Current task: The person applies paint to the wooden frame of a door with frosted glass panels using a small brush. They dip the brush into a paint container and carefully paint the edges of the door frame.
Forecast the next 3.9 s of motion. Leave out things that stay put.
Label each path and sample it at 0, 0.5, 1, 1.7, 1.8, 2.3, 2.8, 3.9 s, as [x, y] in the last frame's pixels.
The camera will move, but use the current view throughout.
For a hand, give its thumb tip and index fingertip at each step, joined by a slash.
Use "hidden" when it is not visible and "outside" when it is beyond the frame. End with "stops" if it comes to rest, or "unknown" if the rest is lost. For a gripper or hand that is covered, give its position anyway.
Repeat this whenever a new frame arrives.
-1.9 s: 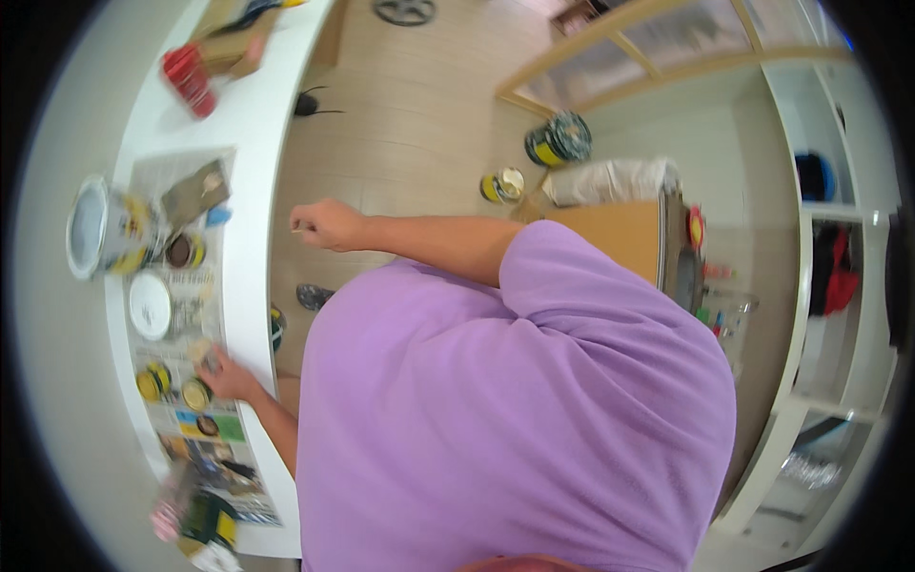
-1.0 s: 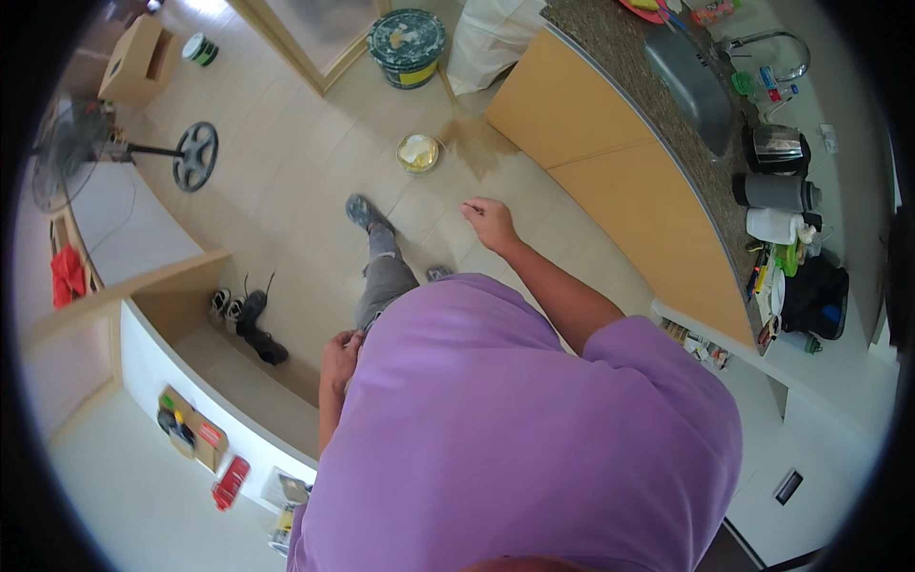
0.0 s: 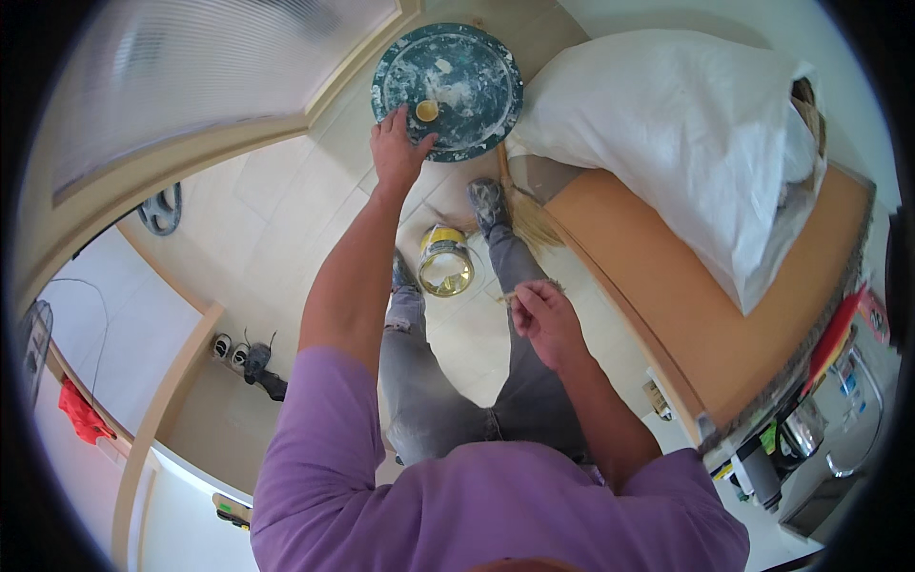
small cup of yellowish paint: [426, 110] [411, 136] [194, 452] [121, 508] [111, 504] hidden hidden [215, 460]
small thin paintbrush: [509, 296] [493, 281] hidden hidden hidden hidden hidden hidden
left hand: [433, 138]/[407, 109] [422, 146]/[405, 115] [223, 471]/[141, 447] unknown
right hand: [523, 289]/[516, 290] [514, 275]/[505, 272] unknown

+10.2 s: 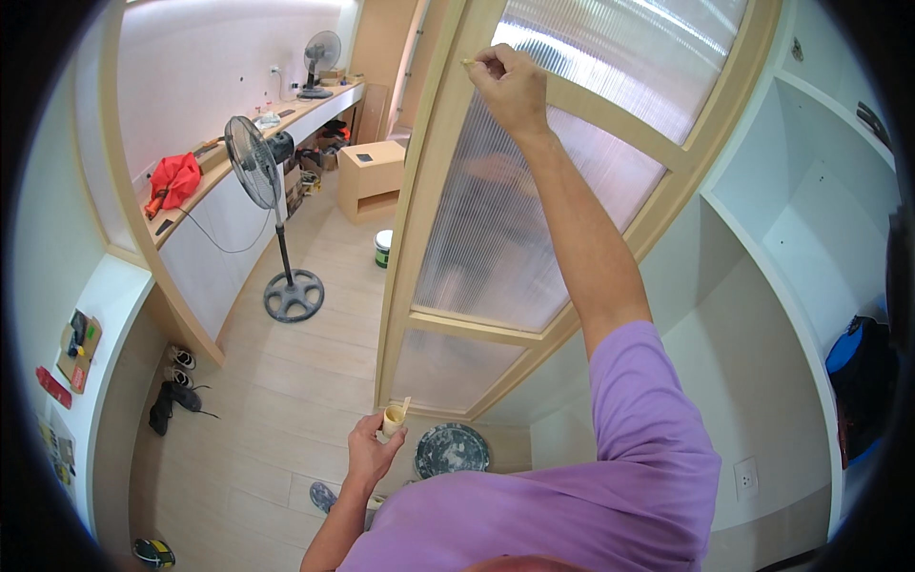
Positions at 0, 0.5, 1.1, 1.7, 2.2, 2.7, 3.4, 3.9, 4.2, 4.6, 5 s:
small cup of yellowish paint: [393, 418] [395, 423] [421, 404] [467, 407] [475, 414] [477, 414] [471, 414] [454, 418] [447, 409] [439, 401] [433, 394]
small thin paintbrush: [469, 61] [467, 77] [485, 354] [510, 398] [508, 405] [506, 412] [624, 289] [677, 216] [695, 186] [691, 176] [691, 172]
left hand: [404, 431]/[394, 417] [404, 437]/[395, 421] [426, 421]/[418, 396] [466, 423]/[467, 392] [479, 430]/[479, 400] [475, 432]/[476, 400] [470, 430]/[472, 400] [459, 435]/[454, 413] [455, 426]/[448, 403] [447, 419]/[441, 396] [441, 413]/[434, 390]
right hand: [474, 62]/[481, 59] [473, 77]/[477, 73] [506, 356]/[502, 343] [526, 395]/[524, 390] [503, 413]/[497, 409] [516, 410]/[507, 401] [505, 407]/[504, 400] [666, 235]/[663, 231] [695, 194]/[694, 193] [692, 184]/[692, 186] [693, 178]/[695, 179]

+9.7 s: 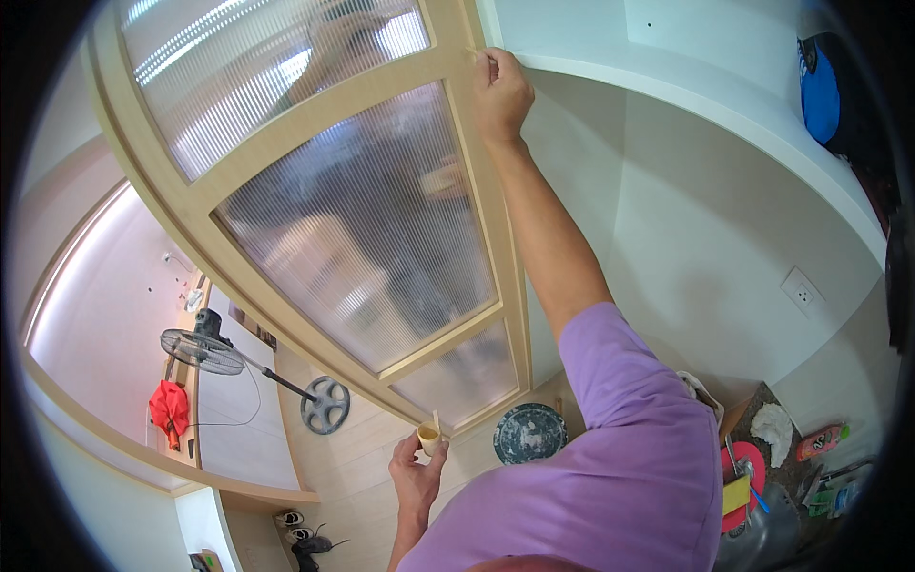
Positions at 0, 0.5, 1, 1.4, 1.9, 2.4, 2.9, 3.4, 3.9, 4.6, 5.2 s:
small cup of yellowish paint: [427, 436] [428, 437] [429, 437] [431, 437] [431, 436] [432, 436] [432, 437] [433, 438] [434, 438] [431, 408] [480, 406]
small thin paintbrush: [476, 53] [476, 54] [473, 53] [474, 52] [472, 53] [473, 54] [476, 64] [477, 66] [477, 57] [477, 336] [483, 365]
left hand: [445, 447]/[428, 431] [446, 446]/[428, 431] [446, 446]/[429, 432] [448, 446]/[431, 432] [448, 446]/[431, 431] [449, 446]/[432, 433] [450, 446]/[432, 432] [451, 448]/[433, 435] [452, 448]/[435, 433] [454, 413]/[441, 401] [503, 418]/[498, 393]
right hand: [480, 58]/[484, 56] [480, 59]/[485, 58] [480, 58]/[484, 55] [481, 58]/[485, 55] [478, 58]/[481, 57] [478, 59]/[482, 58] [482, 66]/[485, 65] [485, 66]/[489, 64] [484, 61]/[487, 61] [486, 337]/[486, 339] [498, 370]/[492, 367]

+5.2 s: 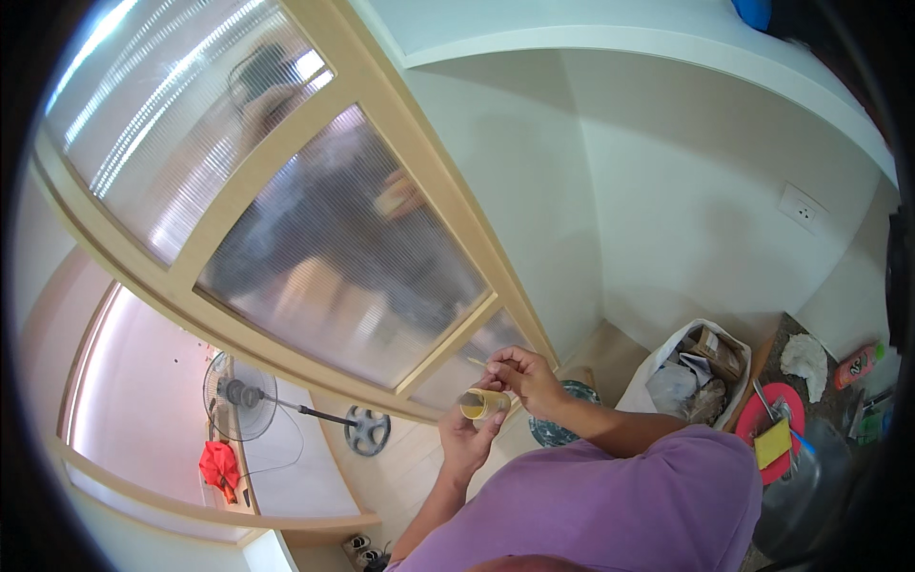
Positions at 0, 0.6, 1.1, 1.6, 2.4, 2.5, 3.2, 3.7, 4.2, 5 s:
small cup of yellowish paint: [480, 405] [459, 412] [427, 423] [413, 435] [419, 433] [418, 433] [416, 436] [424, 437] [451, 450] [386, 478]
small thin paintbrush: [479, 363] [451, 402] [419, 413] [402, 427] [408, 423] [407, 423] [405, 427] [414, 427] [448, 440] [385, 469]
left hand: [505, 412]/[496, 388] [479, 415]/[461, 393] [452, 422]/[433, 405] [435, 432]/[417, 417] [443, 431]/[426, 417] [443, 430]/[426, 416] [439, 434]/[423, 423] [447, 436]/[428, 423] [472, 449]/[453, 437] [407, 483]/[394, 468]
right hand: [494, 365]/[488, 363] [468, 408]/[458, 400] [417, 155]/[411, 116] [393, 95]/[377, 56] [396, 132]/[399, 120] [392, 130]/[396, 117] [412, 92]/[402, 59] [587, 438]/[595, 434] [601, 435]/[610, 434] [562, 471]/[567, 469]

